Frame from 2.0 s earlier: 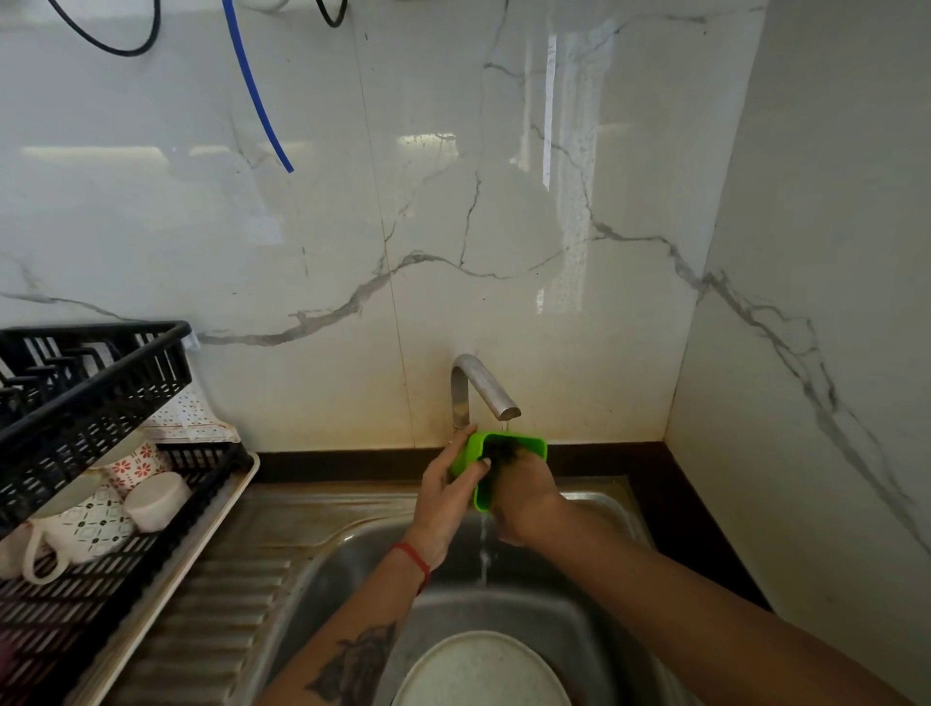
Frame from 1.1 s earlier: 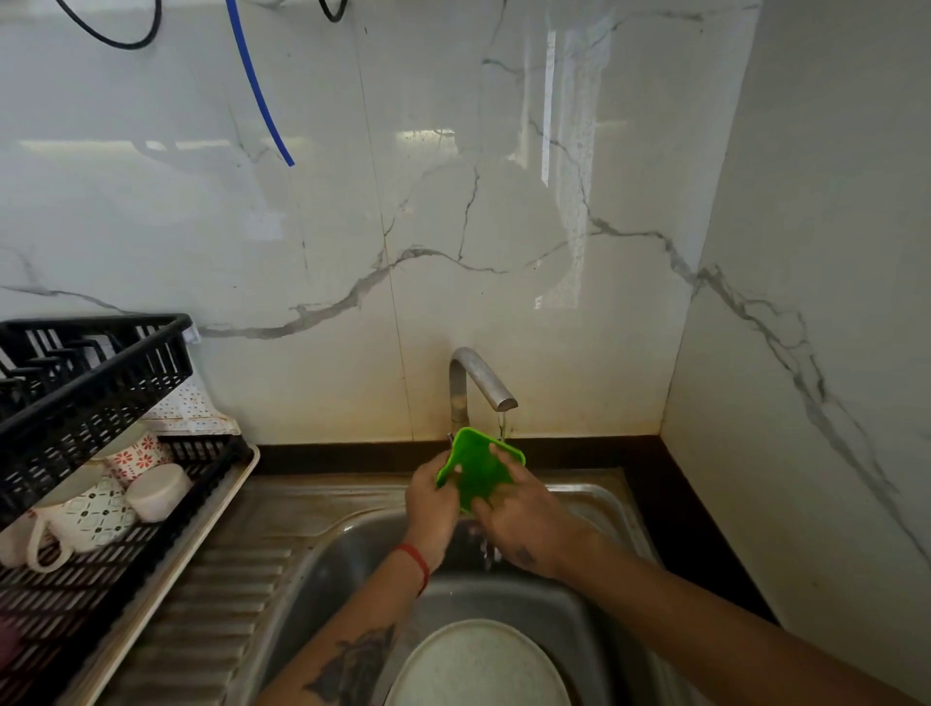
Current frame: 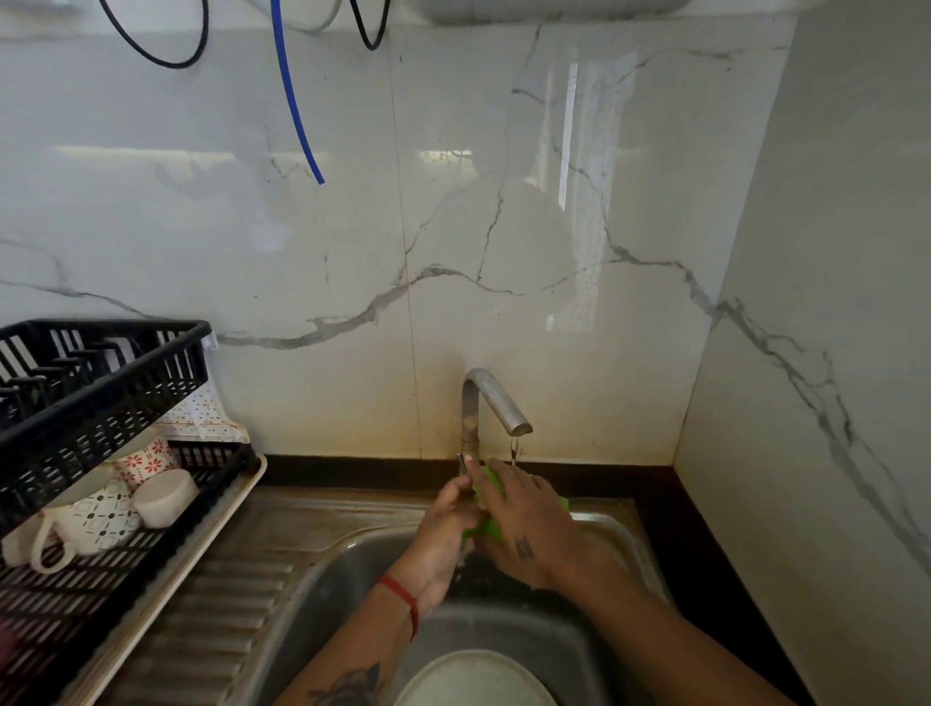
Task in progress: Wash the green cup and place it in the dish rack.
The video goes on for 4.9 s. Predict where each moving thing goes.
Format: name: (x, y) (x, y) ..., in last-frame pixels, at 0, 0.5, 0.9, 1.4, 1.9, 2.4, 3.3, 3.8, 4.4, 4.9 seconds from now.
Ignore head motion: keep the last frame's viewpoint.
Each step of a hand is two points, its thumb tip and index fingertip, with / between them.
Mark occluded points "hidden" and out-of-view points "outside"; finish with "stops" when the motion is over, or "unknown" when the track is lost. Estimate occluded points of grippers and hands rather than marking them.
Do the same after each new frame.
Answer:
green plastic cup: (495, 502) (501, 480) (491, 509) (487, 511) (481, 510) (504, 499) (485, 522) (502, 512) (512, 515) (518, 505)
left hand: (484, 503)/(490, 475) (501, 502)/(499, 490) (490, 498)/(498, 466) (478, 468)/(500, 477) (479, 491)/(496, 483) (490, 521)/(498, 488) (493, 497)/(501, 486) (488, 490)/(496, 488) (495, 496)/(535, 521) (514, 489)/(496, 491)
right hand: (462, 537)/(461, 455) (480, 524)/(496, 431) (472, 549)/(461, 451) (464, 531)/(461, 445) (464, 543)/(457, 458) (486, 529)/(486, 430) (470, 560)/(463, 455) (479, 503)/(494, 470) (511, 532)/(517, 470) (500, 552)/(545, 490)

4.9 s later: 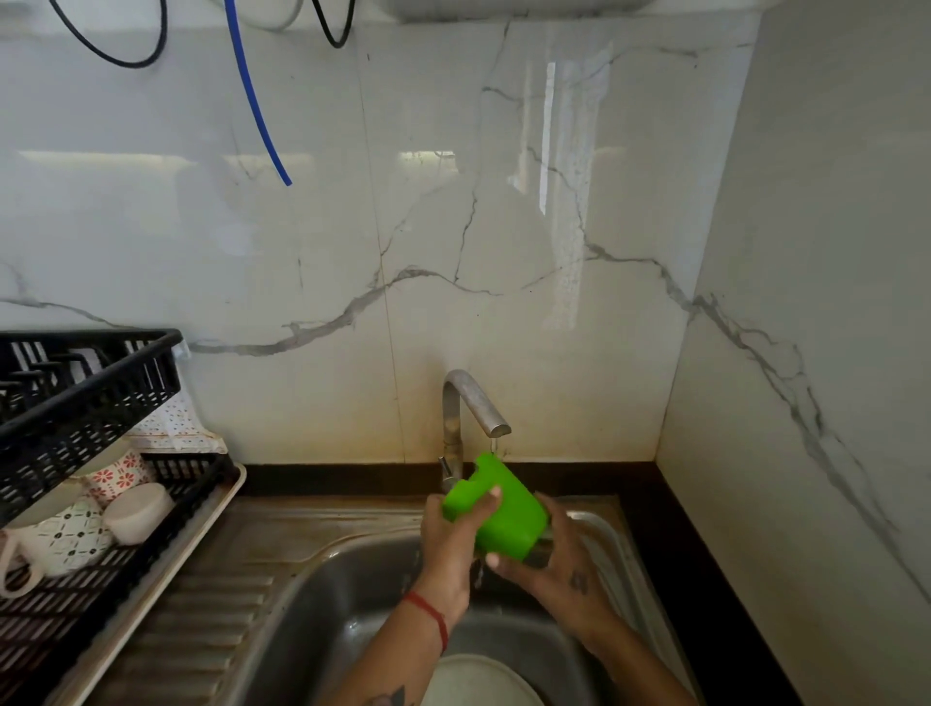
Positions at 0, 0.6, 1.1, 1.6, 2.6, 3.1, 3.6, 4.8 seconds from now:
green plastic cup: (499, 507) (496, 503) (516, 499) (509, 499) (500, 500) (497, 576) (417, 546) outside
left hand: (495, 490)/(477, 493) (447, 482)/(451, 474) (451, 483)/(471, 481) (439, 502)/(460, 499) (486, 494)/(477, 467) (461, 562)/(498, 603) (333, 569)/(318, 550) outside
right hand: (482, 555)/(526, 490) (475, 557)/(510, 486) (529, 530)/(529, 490) (522, 543)/(521, 461) (484, 546)/(520, 493) (482, 610)/(517, 519) (378, 566)/(430, 483) outside

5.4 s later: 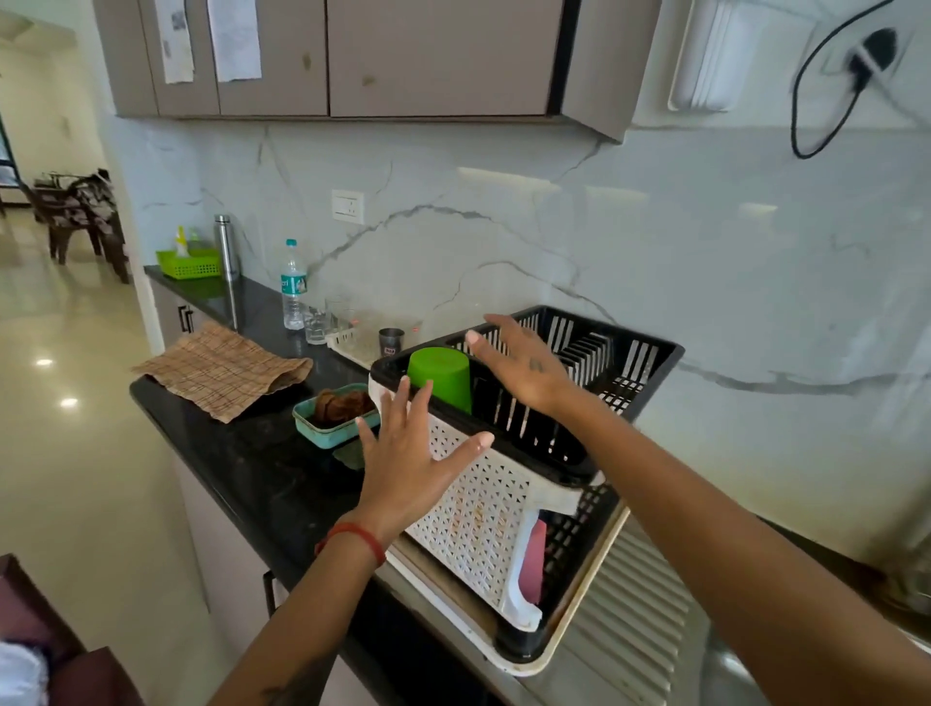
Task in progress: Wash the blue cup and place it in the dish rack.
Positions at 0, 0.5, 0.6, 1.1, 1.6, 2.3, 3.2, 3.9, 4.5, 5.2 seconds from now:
left hand: (487, 433)/(430, 371) (781, 641)/(741, 549) (811, 705)/(777, 611) outside outside outside outside outside outside outside
right hand: (470, 331)/(489, 311) (808, 603)/(804, 567) (840, 702)/(840, 662) outside outside outside outside outside outside outside

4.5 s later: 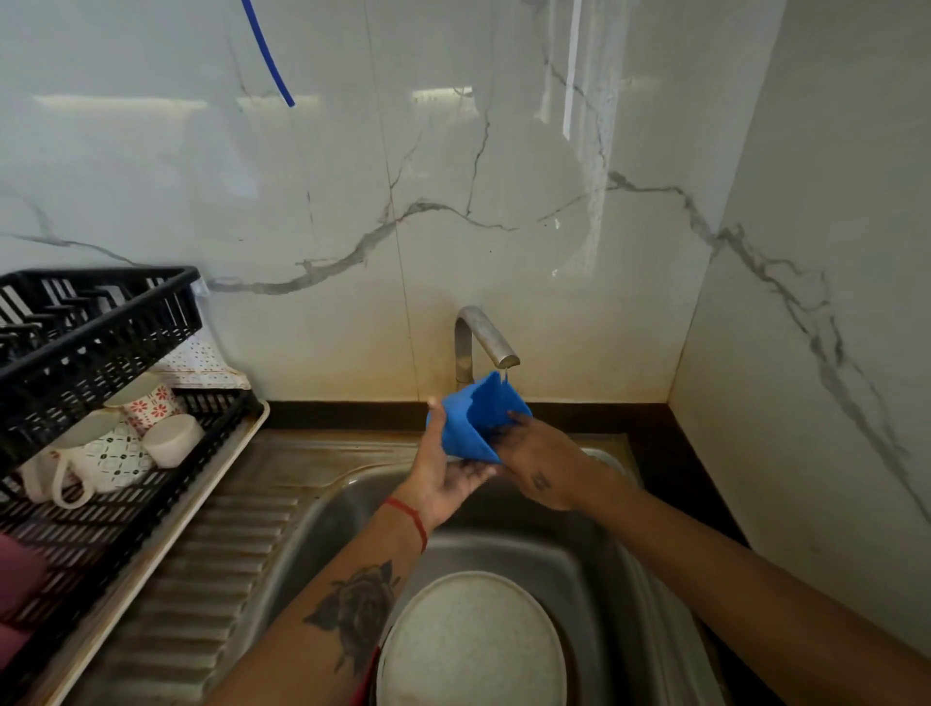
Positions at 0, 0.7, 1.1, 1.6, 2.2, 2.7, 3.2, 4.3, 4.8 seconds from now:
blue plastic cup: (482, 418) (490, 427) (486, 434) (491, 425) (494, 444) (490, 435) (486, 422) stops
left hand: (446, 399)/(476, 423) (480, 407)/(480, 423) (464, 407)/(481, 425) (458, 403)/(474, 427) (472, 402)/(490, 426) (469, 412)/(480, 431) (459, 410)/(477, 427) (470, 402)/(481, 416) (448, 402)/(478, 417)
right hand: (492, 469)/(477, 452) (508, 479)/(486, 451) (473, 482)/(471, 462) (506, 469)/(477, 448) (498, 492)/(475, 473) (494, 492)/(482, 475) (475, 467)/(466, 458) (470, 498)/(452, 467) (463, 476)/(452, 448)

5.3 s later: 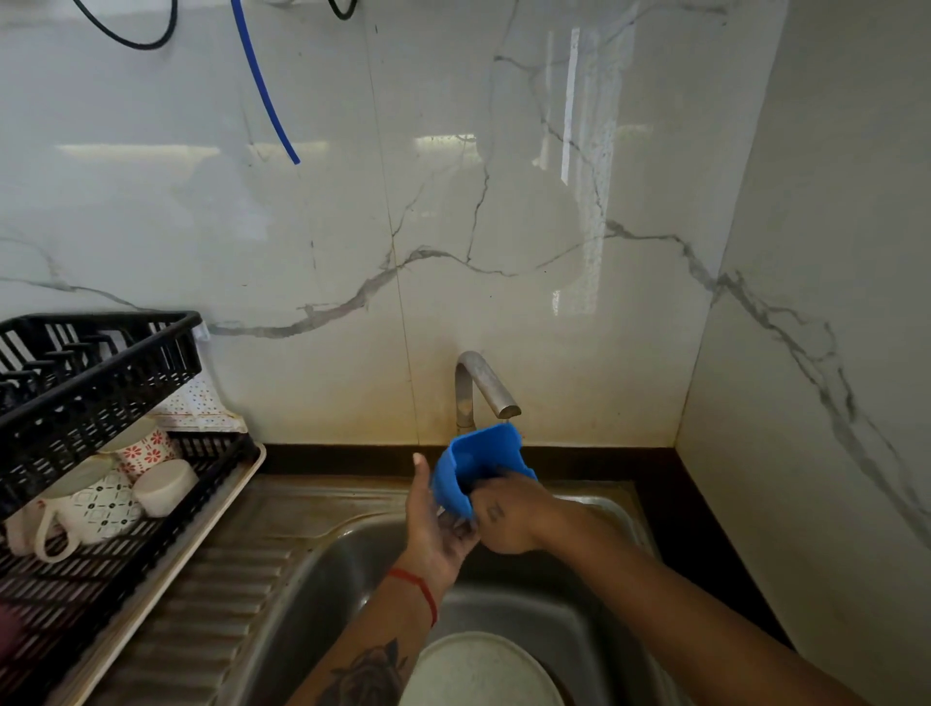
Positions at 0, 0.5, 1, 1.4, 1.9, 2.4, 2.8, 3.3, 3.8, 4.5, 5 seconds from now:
blue plastic cup: (482, 467) (484, 484) (485, 491) (487, 490) (484, 495) (501, 497) (499, 517) (505, 518) (491, 477) (484, 500) (481, 501)
left hand: (432, 456)/(465, 474) (450, 459)/(474, 482) (458, 462)/(484, 483) (461, 455)/(488, 479) (450, 454)/(479, 484) (479, 488)/(480, 477) (481, 523)/(489, 522) (477, 473)/(501, 488) (489, 484)/(495, 459) (468, 474)/(485, 472) (476, 480)/(490, 466)
right hand: (467, 518)/(462, 515) (477, 571)/(453, 541) (483, 556)/(453, 503) (461, 540)/(463, 522) (496, 535)/(487, 527) (505, 539)/(499, 528) (489, 581)/(501, 457) (492, 540)/(493, 446) (482, 512)/(472, 417) (469, 528)/(455, 440) (472, 540)/(458, 436)

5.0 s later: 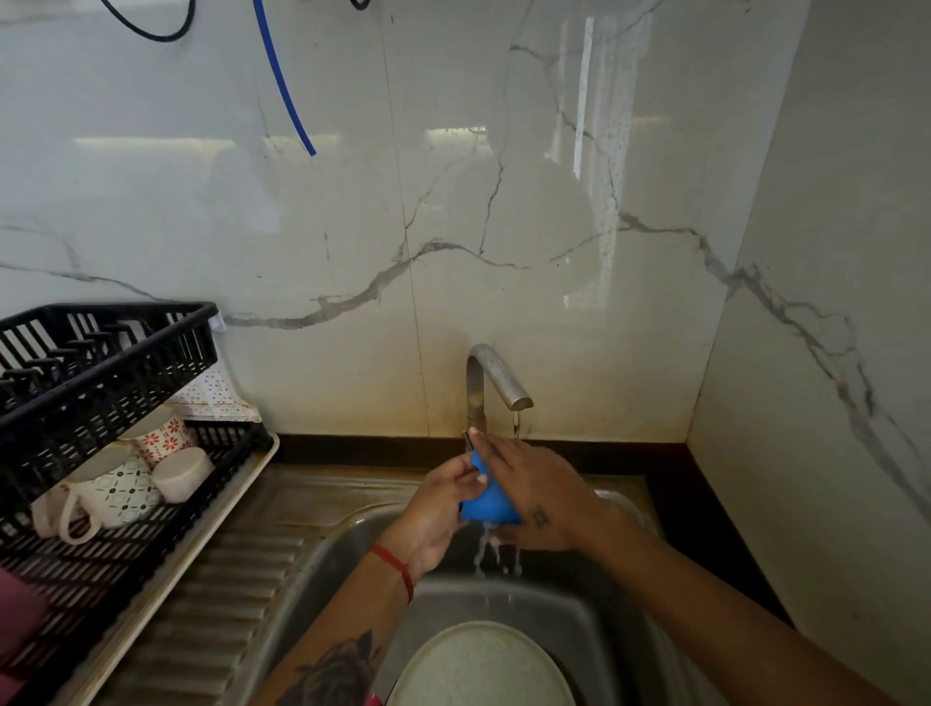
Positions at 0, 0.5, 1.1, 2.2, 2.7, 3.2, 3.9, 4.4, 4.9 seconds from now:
blue plastic cup: (492, 492) (500, 489) (497, 493) (510, 486) (502, 490) (509, 466) (500, 489) (506, 550) (392, 519)
left hand: (488, 471)/(501, 458) (487, 462)/(504, 459) (484, 460)/(495, 460) (488, 471)/(523, 490) (485, 468)/(503, 487) (516, 472)/(484, 437) (448, 468)/(478, 482) (433, 511)/(487, 544) (272, 557)/(295, 548)
right hand: (483, 530)/(470, 428) (497, 522)/(474, 422) (488, 522)/(485, 420) (493, 535)/(489, 474) (491, 547)/(482, 477) (505, 530)/(528, 478) (505, 511)/(539, 463) (496, 548)/(540, 483) (372, 494)/(420, 441)

